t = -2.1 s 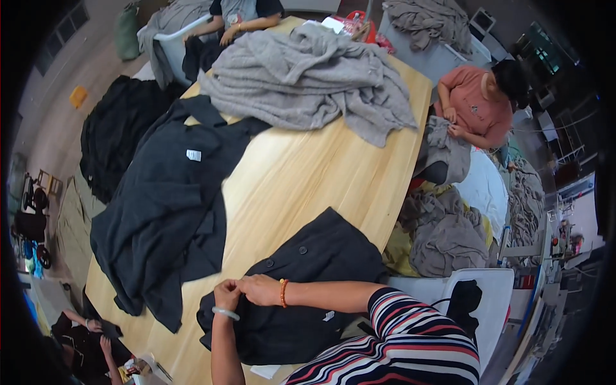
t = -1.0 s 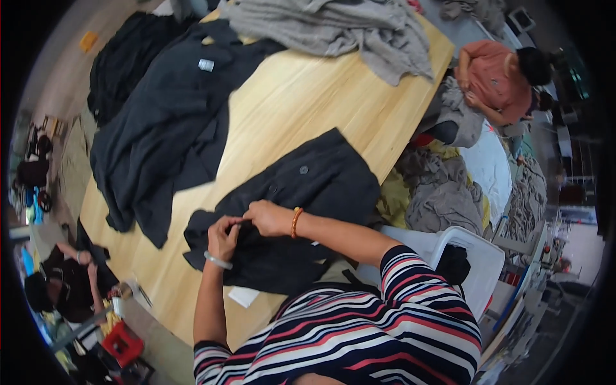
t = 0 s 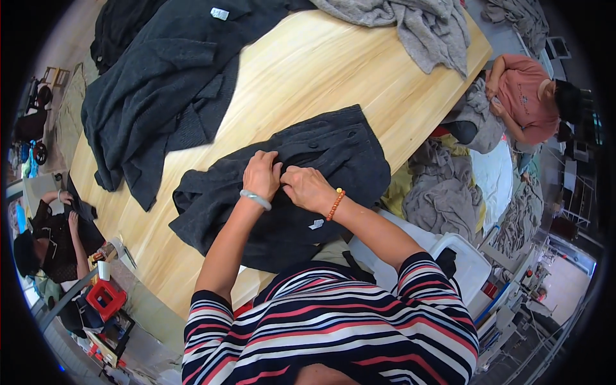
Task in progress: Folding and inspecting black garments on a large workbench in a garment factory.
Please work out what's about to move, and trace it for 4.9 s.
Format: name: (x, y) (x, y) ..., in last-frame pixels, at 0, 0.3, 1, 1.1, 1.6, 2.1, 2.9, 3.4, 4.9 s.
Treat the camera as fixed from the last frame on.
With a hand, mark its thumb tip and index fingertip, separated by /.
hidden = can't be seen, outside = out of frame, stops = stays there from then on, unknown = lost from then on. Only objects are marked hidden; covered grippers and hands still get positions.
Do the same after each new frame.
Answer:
left hand: (278, 163)/(276, 156) (276, 164)/(273, 162) (273, 181)/(276, 174) (271, 180)/(276, 174) (263, 175)/(267, 173) (311, 156)/(313, 147) (310, 159)/(310, 159) (305, 166)/(306, 161) (307, 160)/(307, 158)
right hand: (286, 187)/(286, 184) (288, 176)/(287, 175) (284, 181)/(282, 173) (286, 181)/(283, 174) (283, 187)/(284, 179) (323, 175)/(321, 170) (315, 171)/(319, 161) stops

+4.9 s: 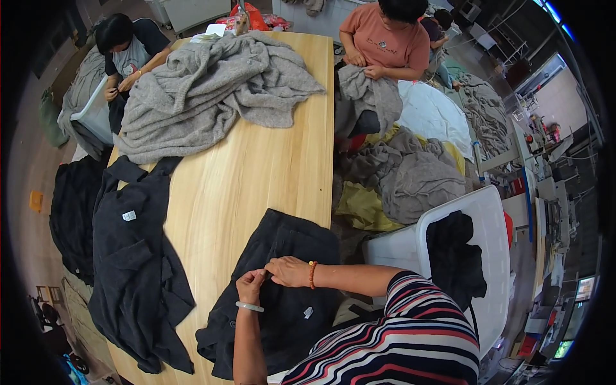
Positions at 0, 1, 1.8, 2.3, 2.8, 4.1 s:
black buttoned cardigan: (274, 298) (283, 299) (283, 301) (281, 294) (276, 286) (294, 273)
left hand: (265, 272)/(264, 270) (267, 279)/(269, 275) (290, 244)/(289, 243) (287, 243)/(289, 244) (289, 250)/(288, 247) (259, 313)/(250, 300)
right hand: (275, 277)/(271, 269) (279, 278)/(277, 275) (301, 247)/(299, 242) (293, 249)/(293, 241) (302, 248)/(293, 246) (271, 313)/(241, 275)

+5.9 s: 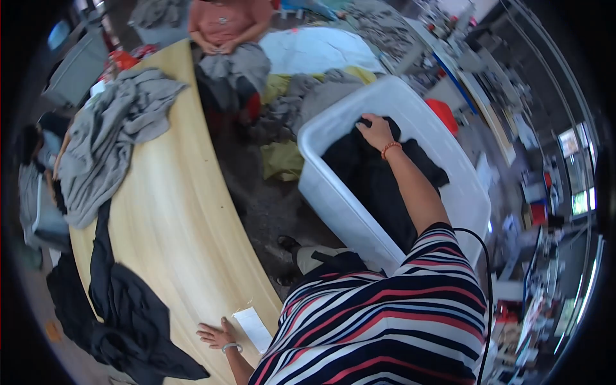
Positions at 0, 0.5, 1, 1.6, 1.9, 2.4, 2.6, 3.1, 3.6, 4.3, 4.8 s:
black buttoned cardigan: (371, 183) (344, 155) (344, 155) (344, 155) (344, 155) hidden hidden hidden hidden hidden hidden
bundle of black garments: (419, 168) (419, 168) (419, 168) (415, 189) (433, 175) (475, 131) (490, 135) (152, 308) (179, 235) (175, 244) (175, 244)
red air blow gun: hidden (404, 269) (404, 269) (404, 269) (404, 269) (404, 269) (404, 269) (404, 269) (404, 269) (404, 269) (384, 261)
left hand: (223, 317)/(198, 323) (199, 316)/(177, 319) (341, 180)/(332, 180) (370, 198)/(354, 201) (391, 194)/(389, 196) (455, 158)/(453, 137) (449, 136)/(436, 96) (94, 335)/(80, 292) (179, 237)/(162, 231) (334, 241)/(329, 195) (312, 198)/(319, 182)
right hand: (356, 128)/(362, 118) (427, 236)/(432, 237) (405, 221)/(414, 228) (413, 212)/(415, 219) (410, 201)/(408, 201) (459, 183)/(453, 174) (462, 156)/(457, 142) (111, 313)/(58, 291) (189, 204)/(189, 191) (423, 222)/(430, 224) (393, 272)/(399, 271)

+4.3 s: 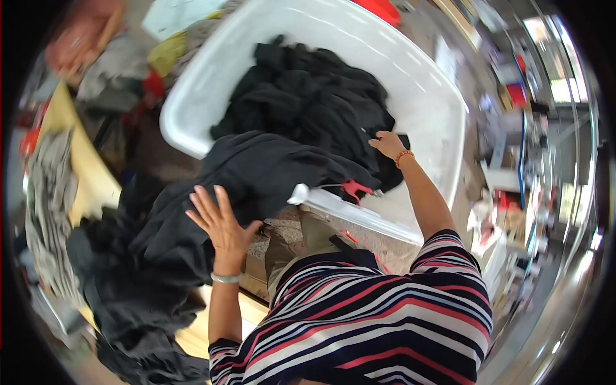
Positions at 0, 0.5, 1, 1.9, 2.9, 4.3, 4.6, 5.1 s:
black cardigan with large buttons: (255, 178) (248, 179) (93, 255) hidden outside (57, 236) (100, 291) (145, 250)
red air blow gun: (354, 190) (341, 194) (369, 159) (110, 259) (107, 276) hidden hidden (64, 242)
left hand: (253, 223)/(213, 186) (200, 195)/(198, 174) (99, 372)/(93, 367) (168, 292)/(143, 326) outside (123, 316)/(112, 330) outside (116, 294)/(102, 298)
right hand: (371, 140)/(381, 139) (357, 201)/(364, 196) (374, 171)/(380, 175) (127, 270)/(125, 261) (125, 279)/(111, 270) unknown

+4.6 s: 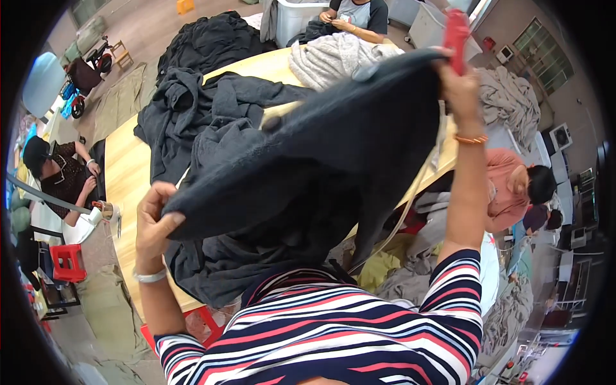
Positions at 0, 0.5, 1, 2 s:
black cardigan with large buttons: (318, 159) (313, 200) (310, 200) (287, 176)
red air blow gun: (455, 38) (377, 140) (356, 227) (374, 167)
left hand: (191, 213)/(190, 191) (311, 191)/(317, 170) (297, 204)/(303, 171) (140, 193)/(150, 175)
right hand: (430, 58)/(427, 57) (373, 156)/(381, 148) (360, 239)/(367, 229) (358, 185)/(370, 179)

